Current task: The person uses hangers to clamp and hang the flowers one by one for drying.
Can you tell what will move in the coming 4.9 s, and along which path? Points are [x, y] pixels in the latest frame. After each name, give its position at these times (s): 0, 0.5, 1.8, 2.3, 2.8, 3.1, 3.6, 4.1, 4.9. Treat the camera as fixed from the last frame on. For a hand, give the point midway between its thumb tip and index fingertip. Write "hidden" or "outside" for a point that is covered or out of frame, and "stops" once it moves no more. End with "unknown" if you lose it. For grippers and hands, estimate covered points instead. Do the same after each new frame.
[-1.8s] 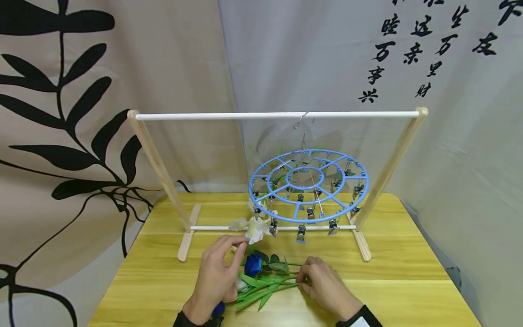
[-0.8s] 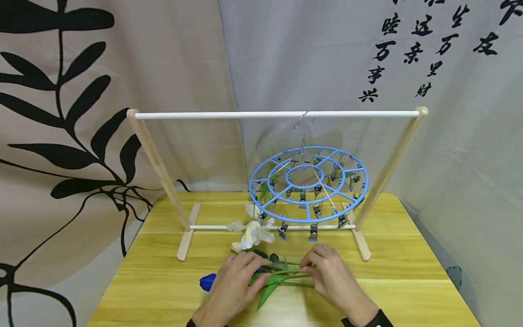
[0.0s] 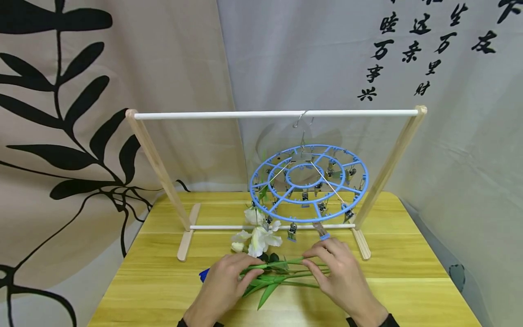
dark blue tulip: [257, 267] [244, 263] [253, 255] [259, 252] [259, 249] [259, 249] [261, 249] [265, 247] [267, 246]
left hand: [260, 269] [249, 264] [253, 252] [260, 251] [258, 247] [258, 245] [259, 243] [262, 241] [263, 240]
right hand: [299, 259] [315, 246] [273, 229] [269, 229] [265, 227] stops

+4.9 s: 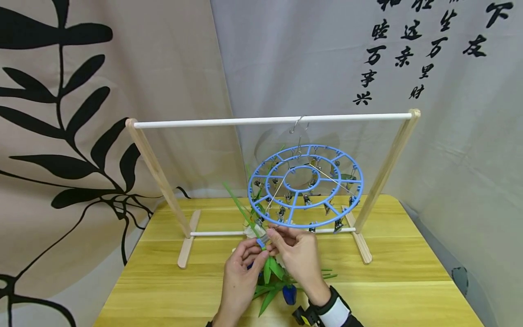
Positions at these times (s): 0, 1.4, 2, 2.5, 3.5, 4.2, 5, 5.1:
dark blue tulip: [266, 250] [248, 233] [244, 223] [241, 213] [243, 215] [252, 218] stops
pink tulip: hidden [267, 289] [267, 289] [267, 289] [267, 289] [265, 292] [261, 280] [265, 277]
left hand: [262, 244] [243, 228] [238, 216] [235, 208] [238, 210] [237, 215] [255, 256] [259, 261]
right hand: [263, 228] [272, 264] [288, 267] [298, 271] [296, 288] [299, 288] [300, 277] [301, 276]

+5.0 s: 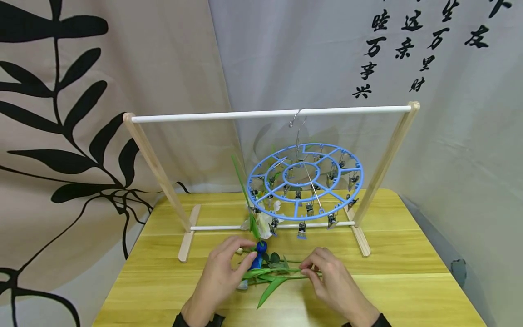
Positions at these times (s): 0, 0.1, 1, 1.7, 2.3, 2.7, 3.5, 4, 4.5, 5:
pink tulip: [260, 273] [264, 271] [254, 262] [228, 256] [237, 246] [243, 246] [260, 246] [269, 245] [274, 244] [274, 244]
left hand: [254, 250] [258, 255] [251, 265] [227, 257] [234, 251] [243, 248] [264, 250] [272, 249] [275, 247] [277, 249]
right hand: [299, 271] [300, 269] [296, 261] [304, 238] [286, 232] [281, 231] [282, 228] [280, 229] [278, 226] [278, 225]

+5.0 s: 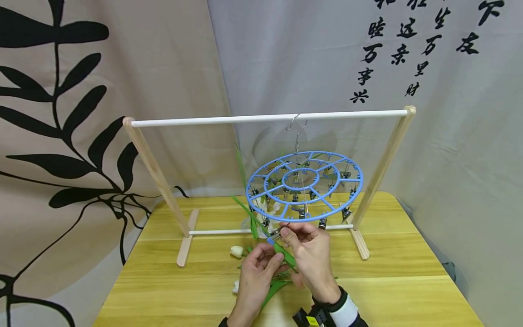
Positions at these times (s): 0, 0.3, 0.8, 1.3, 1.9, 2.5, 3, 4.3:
pink tulip: [275, 247] [275, 246] [275, 245] [274, 243] [292, 237] stops
left hand: [278, 252] [279, 251] [276, 249] [271, 243] [267, 249] [273, 279] [276, 288] [275, 279]
right hand: [279, 227] [277, 228] [275, 228] [277, 232] [290, 241] [312, 253] [309, 275] [312, 256]

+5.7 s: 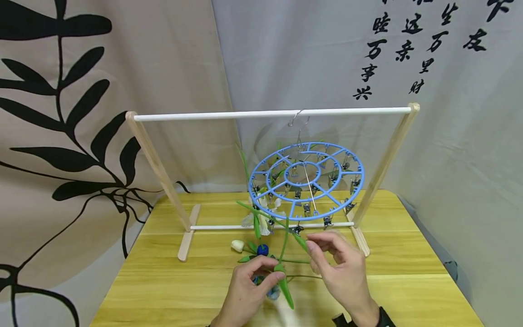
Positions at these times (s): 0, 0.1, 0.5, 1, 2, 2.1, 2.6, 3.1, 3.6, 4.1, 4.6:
pale blue tulip: [279, 264] [278, 263] [273, 260] [270, 257] [278, 256] [278, 255] [274, 252] [272, 249] [270, 247] [269, 246] [260, 241]
left hand: [279, 269] [278, 269] [275, 265] [272, 263] [281, 262] [281, 262] [277, 258] [273, 253] [271, 250] [269, 248] [259, 243]
right hand: [304, 242] [318, 235] [324, 223] [312, 230] [292, 235] [290, 234] [284, 234] [276, 233] [273, 231] [272, 229] [273, 246]

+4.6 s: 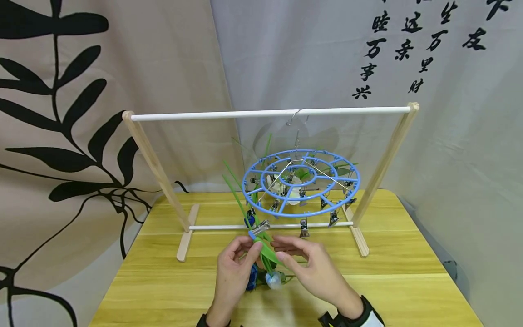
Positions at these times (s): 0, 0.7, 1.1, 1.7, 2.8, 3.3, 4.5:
pale blue tulip: [258, 241] [241, 228] [236, 222] [231, 215] [239, 218] [242, 222] [267, 228]
left hand: [257, 243] [241, 229] [236, 224] [230, 216] [236, 218] [238, 221] [268, 276]
right hand: [271, 246] [295, 259] [298, 273] [300, 278] [303, 268] [298, 268] [299, 262]

